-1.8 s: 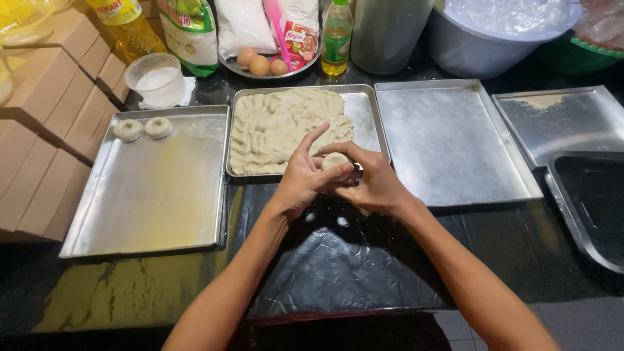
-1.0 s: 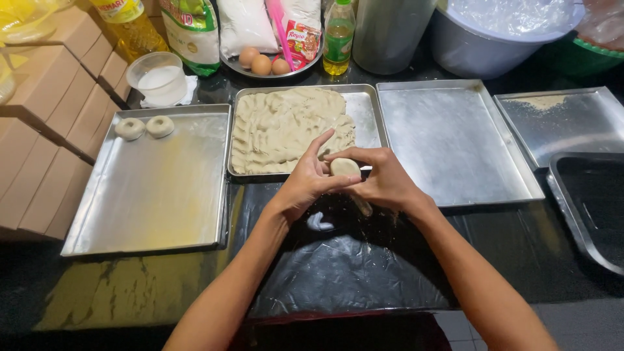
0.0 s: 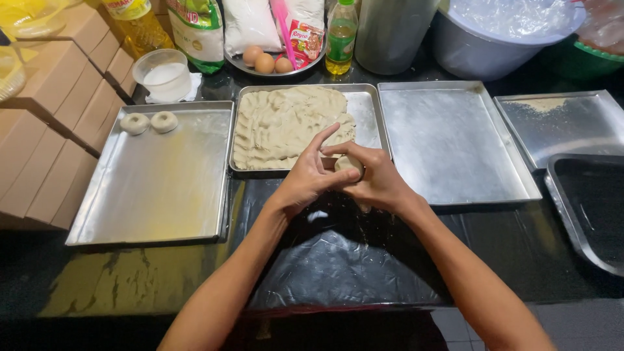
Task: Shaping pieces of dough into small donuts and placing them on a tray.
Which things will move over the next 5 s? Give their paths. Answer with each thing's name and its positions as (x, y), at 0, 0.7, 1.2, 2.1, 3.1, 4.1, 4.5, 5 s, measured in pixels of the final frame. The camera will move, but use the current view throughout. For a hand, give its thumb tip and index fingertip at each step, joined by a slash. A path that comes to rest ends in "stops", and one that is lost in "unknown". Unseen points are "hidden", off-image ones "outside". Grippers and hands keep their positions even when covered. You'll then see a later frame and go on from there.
left hand: (353, 174)/(338, 126) (349, 164)/(334, 128) (356, 178)/(341, 126) (353, 167)/(344, 126) (356, 177)/(343, 126) (346, 158)/(335, 125) (355, 172)/(342, 129) (356, 181)/(337, 126)
right hand: (335, 183)/(327, 153) (330, 182)/(325, 155) (335, 178)/(330, 156) (332, 184)/(333, 169) (333, 180)/(338, 155) (333, 182)/(325, 153) (333, 176)/(332, 152) (340, 185)/(325, 150)

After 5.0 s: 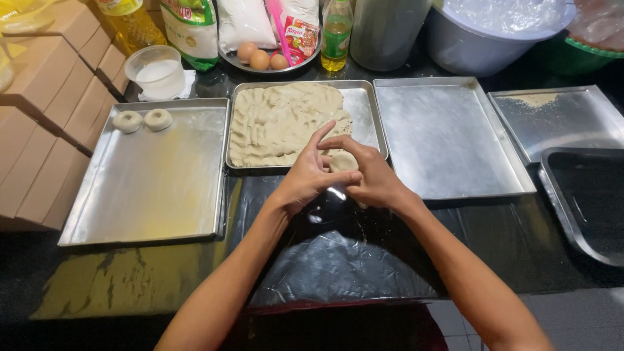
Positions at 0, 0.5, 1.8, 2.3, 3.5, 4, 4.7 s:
left hand: (354, 178)/(334, 123) (348, 164)/(329, 121) (354, 176)/(341, 122) (352, 174)/(336, 123) (351, 163)/(334, 122) (329, 144)/(323, 119) (328, 141)/(328, 121)
right hand: (338, 182)/(323, 147) (334, 180)/(321, 142) (332, 183)/(330, 161) (332, 179)/(329, 158) (332, 181)/(324, 158) (338, 149)/(328, 144) (347, 142)/(330, 148)

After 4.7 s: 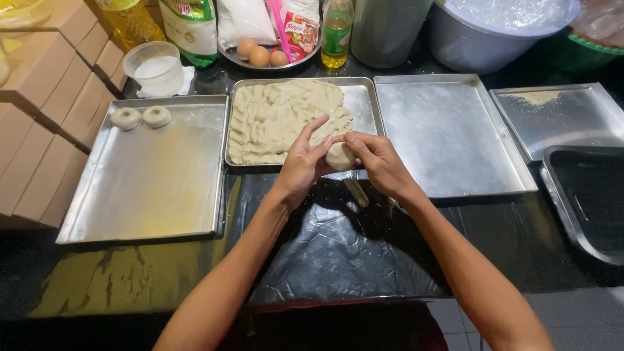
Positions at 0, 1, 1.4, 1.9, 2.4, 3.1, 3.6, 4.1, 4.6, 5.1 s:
left hand: (329, 138)/(329, 117) (322, 127)/(340, 141) (337, 144)/(333, 119) (348, 164)/(328, 112) (345, 157)/(330, 111) (351, 164)/(333, 123) (348, 166)/(330, 128) (338, 150)/(329, 128) (329, 145)/(326, 125) (330, 147)/(326, 126)
right hand: (348, 138)/(332, 145) (336, 163)/(327, 143) (335, 169)/(333, 121) (331, 176)/(332, 140) (333, 175)/(322, 142) (333, 177)/(326, 141) (331, 173)/(329, 143) (329, 179)/(324, 144) (343, 149)/(334, 140) (344, 150)/(334, 140)

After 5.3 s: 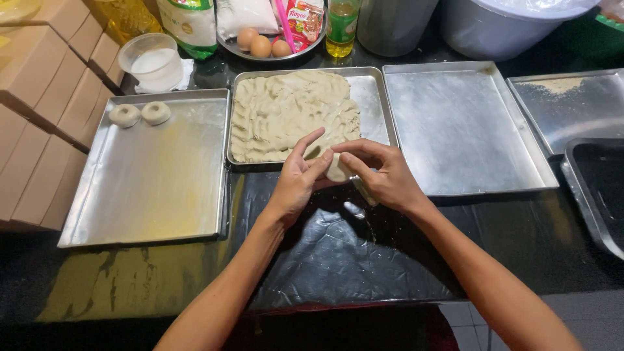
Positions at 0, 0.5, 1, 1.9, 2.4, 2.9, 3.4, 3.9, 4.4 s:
small round piece of dough: (338, 168) (339, 160) (344, 171) (339, 173) (339, 173) (343, 174) (341, 176) (340, 172) (354, 185)
left hand: (329, 154)/(324, 129) (323, 150)/(325, 129) (342, 165)/(325, 131) (348, 181)/(331, 132) (349, 182)/(331, 132) (350, 181)/(329, 131) (353, 183)/(330, 131) (350, 177)/(324, 132) (358, 190)/(330, 135)
right hand: (344, 160)/(334, 150) (337, 180)/(333, 141) (334, 192)/(332, 153) (339, 196)/(327, 153) (340, 192)/(326, 158) (337, 194)/(328, 159) (335, 194)/(323, 159) (334, 191)/(326, 158) (335, 200)/(338, 184)

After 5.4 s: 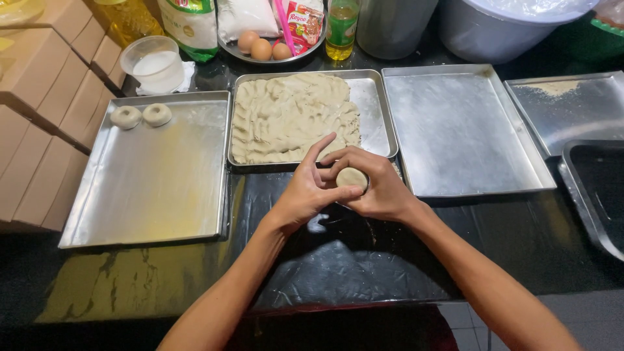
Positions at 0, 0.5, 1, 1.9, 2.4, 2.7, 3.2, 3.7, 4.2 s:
small round piece of dough: (351, 180) (347, 177) (345, 177) (343, 175) (344, 175) (342, 174) (339, 163) stops
left hand: (354, 192)/(334, 135) (346, 178)/(331, 136) (347, 180)/(330, 136) (350, 183)/(327, 133) (349, 183)/(328, 133) (347, 181)/(326, 131) (329, 156)/(321, 128) stops
right hand: (336, 197)/(335, 177) (339, 192)/(326, 165) (334, 193)/(325, 168) (339, 197)/(326, 164) (337, 195)/(327, 162) (337, 196)/(324, 158) (340, 166)/(328, 146) stops

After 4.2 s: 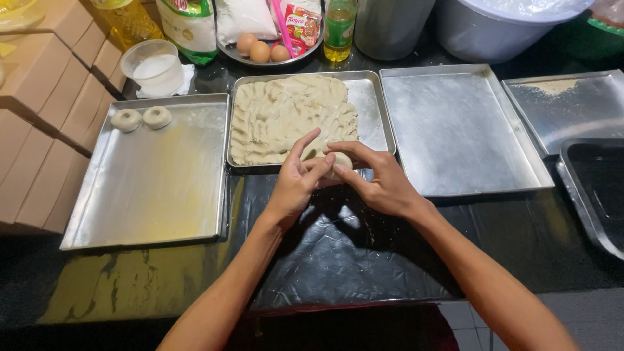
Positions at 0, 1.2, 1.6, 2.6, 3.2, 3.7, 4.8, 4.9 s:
small round piece of dough: (338, 165) (344, 171) (345, 177) (345, 178) (352, 180) (350, 186) (337, 167) (332, 172)
left hand: (328, 158)/(320, 131) (342, 175)/(324, 133) (348, 185)/(329, 136) (347, 184)/(329, 136) (350, 190)/(328, 137) (355, 198)/(335, 139) (309, 146)/(299, 132) (303, 142)/(300, 134)
right hand: (338, 169)/(328, 147) (334, 188)/(341, 155) (333, 194)/(322, 163) (336, 193)/(324, 164) (333, 195)/(339, 178) (335, 203)/(337, 184) (340, 163)/(334, 148) (335, 167)/(330, 153)

